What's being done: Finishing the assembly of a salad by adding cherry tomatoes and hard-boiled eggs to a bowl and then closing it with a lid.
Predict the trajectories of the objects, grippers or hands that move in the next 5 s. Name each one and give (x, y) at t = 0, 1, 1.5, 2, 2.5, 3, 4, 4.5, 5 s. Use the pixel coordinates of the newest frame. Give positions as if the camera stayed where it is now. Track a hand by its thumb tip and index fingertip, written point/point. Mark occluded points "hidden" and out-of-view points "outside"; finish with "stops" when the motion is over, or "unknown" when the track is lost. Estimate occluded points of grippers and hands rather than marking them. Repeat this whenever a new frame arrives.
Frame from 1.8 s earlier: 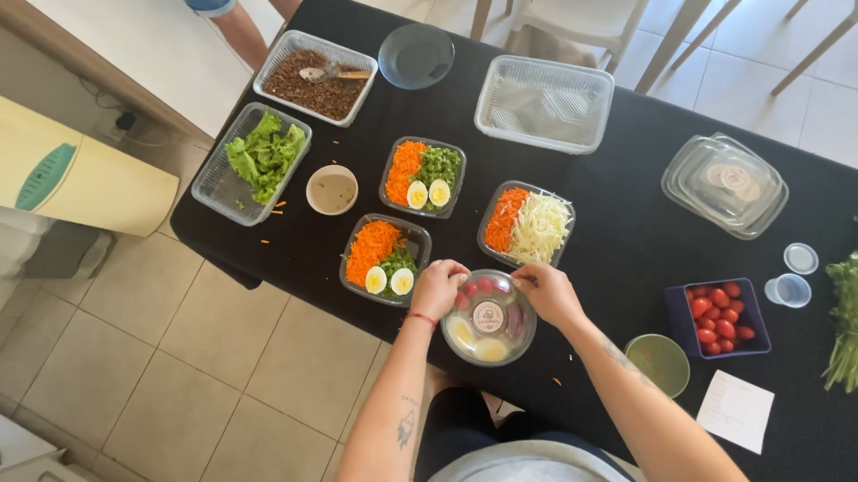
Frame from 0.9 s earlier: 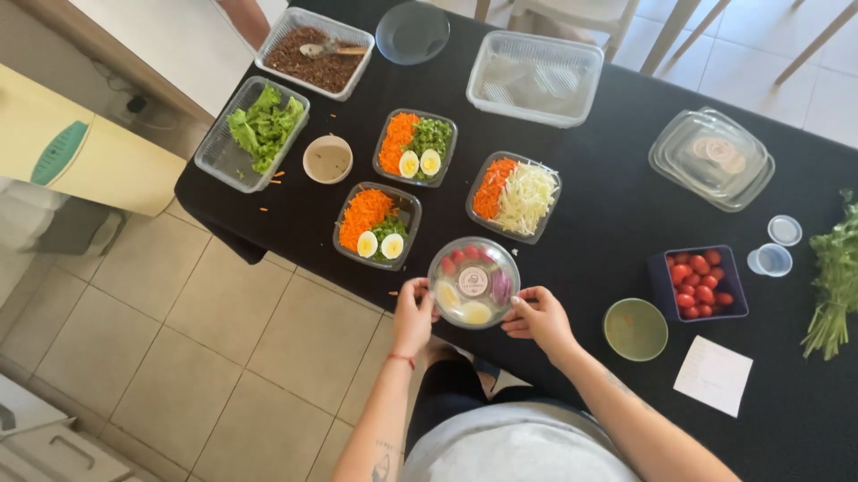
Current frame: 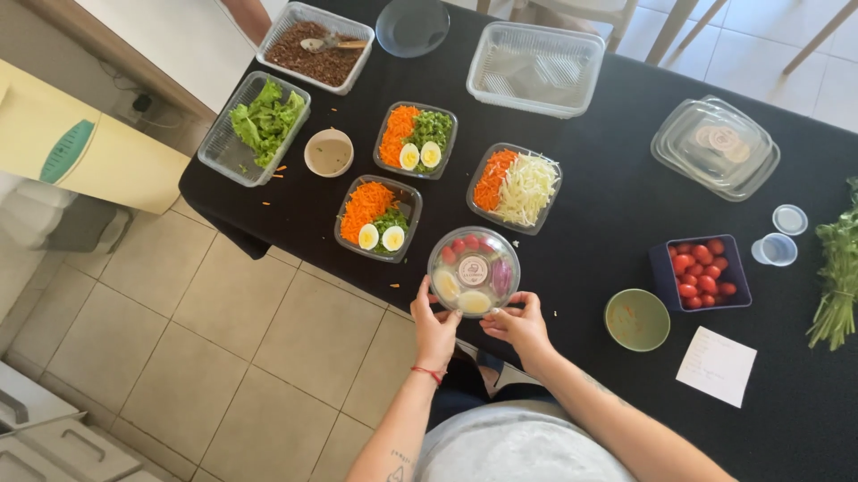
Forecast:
left hand: (456, 314)/(424, 279) (430, 316)/(414, 310) (414, 373)/(406, 366) outside/(331, 472) outside outside outside outside outside
right hand: (495, 311)/(511, 299) (526, 292)/(529, 292) (543, 341)/(543, 307) (433, 368)/(418, 340) outside outside outside outside outside

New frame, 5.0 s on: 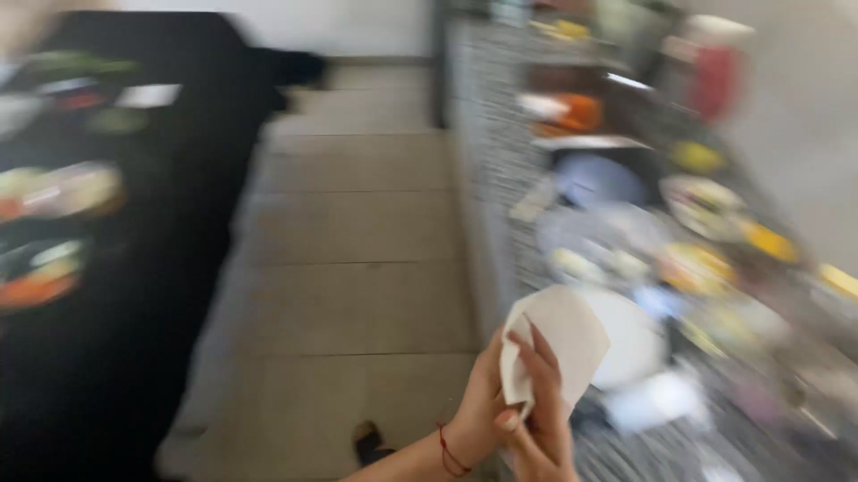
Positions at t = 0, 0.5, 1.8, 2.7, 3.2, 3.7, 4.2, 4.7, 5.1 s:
round clear salad bowl with lid: (78, 190) (78, 190) (76, 193) (85, 200) (86, 198) (79, 199) (99, 205) (94, 203) (110, 212)
white paper towel sheet: (556, 345) (156, 286) (63, 152) (74, 170) (86, 184) (67, 167) (60, 178) (57, 180) (77, 190)
left hand: (523, 355)/(525, 340) (107, 278)/(159, 272) (23, 200)/(29, 205) (15, 190)/(19, 191) (22, 196)/(27, 199) (18, 198)/(22, 198) (40, 167)/(47, 165) (48, 172)/(50, 171) (66, 183)/(62, 182)
right hand: (513, 413)/(518, 340) (185, 275)/(188, 254) (48, 161)/(42, 151) (48, 160)/(47, 164) (84, 160)/(95, 161) (57, 144)/(57, 144) (58, 158)/(64, 160) (45, 157)/(48, 156) (63, 167)/(63, 164)

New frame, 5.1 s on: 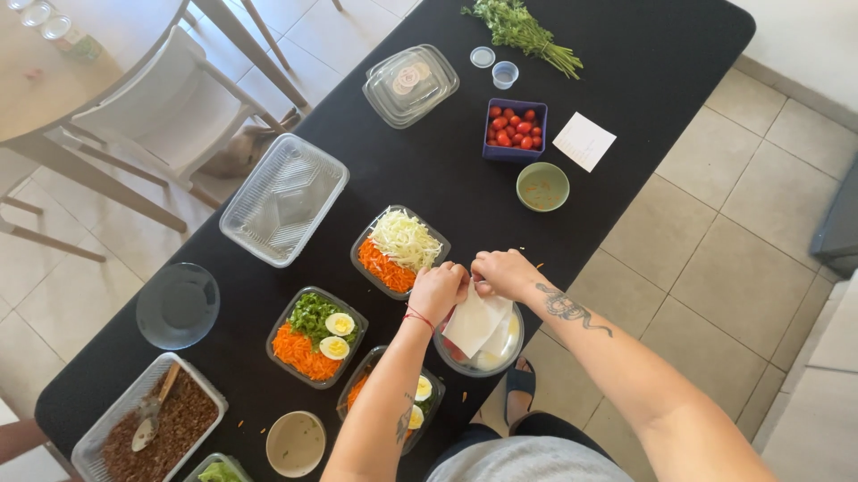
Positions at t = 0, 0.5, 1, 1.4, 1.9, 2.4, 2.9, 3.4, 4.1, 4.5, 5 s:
white paper towel sheet: (477, 320) (549, 364) (479, 282) (474, 327) (517, 297) (478, 349) (506, 361) (521, 354) (509, 318) (528, 356) (523, 369)
left hand: (465, 288)/(460, 282) (453, 285)/(448, 274) (443, 364)/(439, 356) (441, 366)/(438, 358) (441, 368)/(440, 363) (440, 369)/(442, 364) (444, 364)/(442, 361) (444, 362)/(440, 350) (443, 364)/(442, 345) (439, 360)/(438, 342) (437, 359)/(436, 340)
right hand: (480, 284)/(481, 279) (555, 329)/(559, 321) (451, 324)/(443, 309) (484, 384)/(453, 371) (504, 322)/(482, 306) (470, 330)/(464, 321) (504, 367)/(488, 364) (517, 362)/(500, 358) (484, 328)/(472, 317) (512, 388)/(502, 383) (498, 387)/(489, 386)

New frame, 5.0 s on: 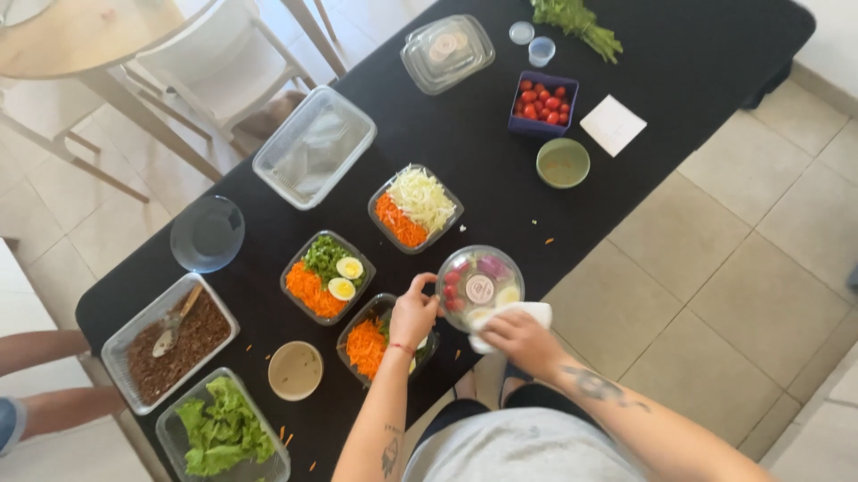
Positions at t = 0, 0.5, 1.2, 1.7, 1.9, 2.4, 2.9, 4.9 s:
round clear salad bowl with lid: (480, 288) (477, 283) (481, 282) (481, 282) (484, 280) (526, 262) (598, 118) hidden
white paper towel sheet: (516, 321) (518, 252) (500, 344) (502, 412) (492, 370) (520, 349) (551, 233) hidden
left hand: (436, 299)/(437, 283) (436, 300)/(435, 285) (473, 318)/(492, 313) (470, 363)/(477, 355) (468, 336)/(456, 323) (497, 304)/(485, 288) (556, 145)/(546, 130) (700, 395)/(670, 395)
right hand: (490, 335)/(481, 333) (503, 256)/(488, 253) (510, 337)/(500, 331) (548, 258)/(537, 258) (514, 238)/(500, 238) (555, 223)/(534, 219) (631, 98)/(613, 78) (661, 315)/(653, 329)

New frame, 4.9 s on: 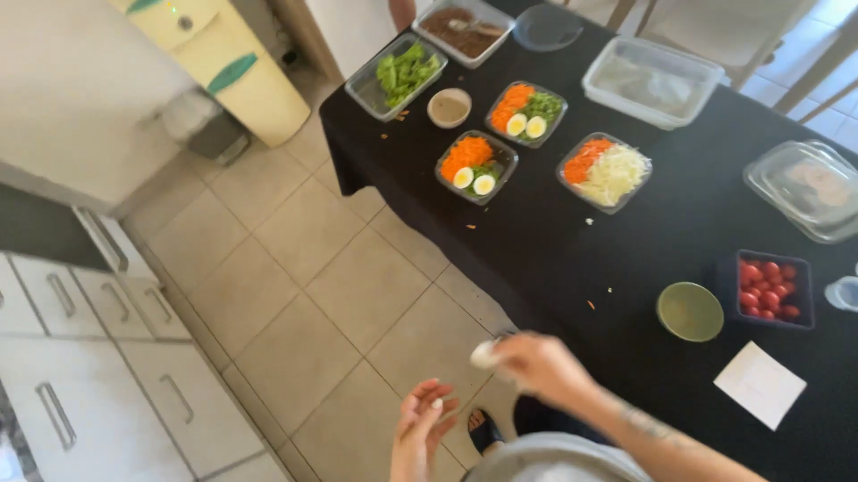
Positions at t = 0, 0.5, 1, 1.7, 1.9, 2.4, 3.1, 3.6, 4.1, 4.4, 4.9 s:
right hand: (508, 365)/(494, 355) (492, 255)/(476, 227) (214, 337)/(207, 337) (29, 438)/(22, 442) outside (304, 346)/(314, 347) (455, 353)/(462, 350) (596, 370)/(595, 359) (582, 323)/(575, 316) (588, 344)/(583, 336) (609, 369)/(606, 360)

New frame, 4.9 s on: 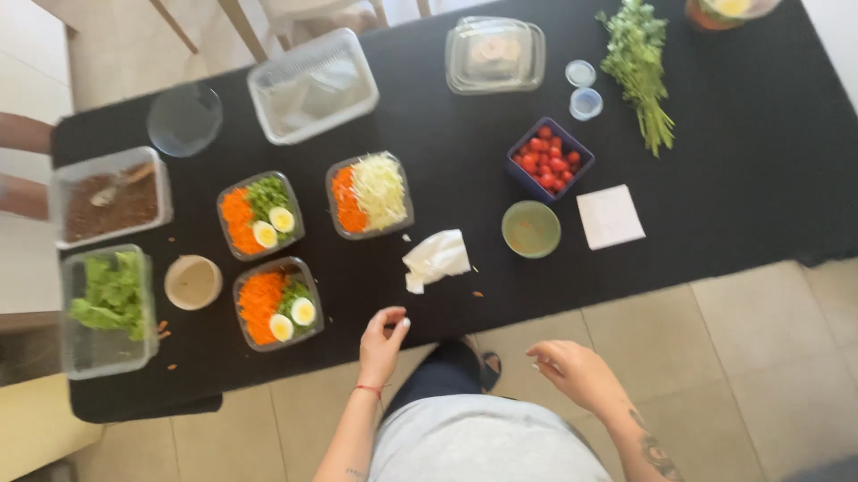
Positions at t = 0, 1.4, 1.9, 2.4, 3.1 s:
left hand: (403, 320)/(401, 311) outside outside outside outside
right hand: (542, 365)/(533, 357) (447, 273)/(414, 227) outside outside outside

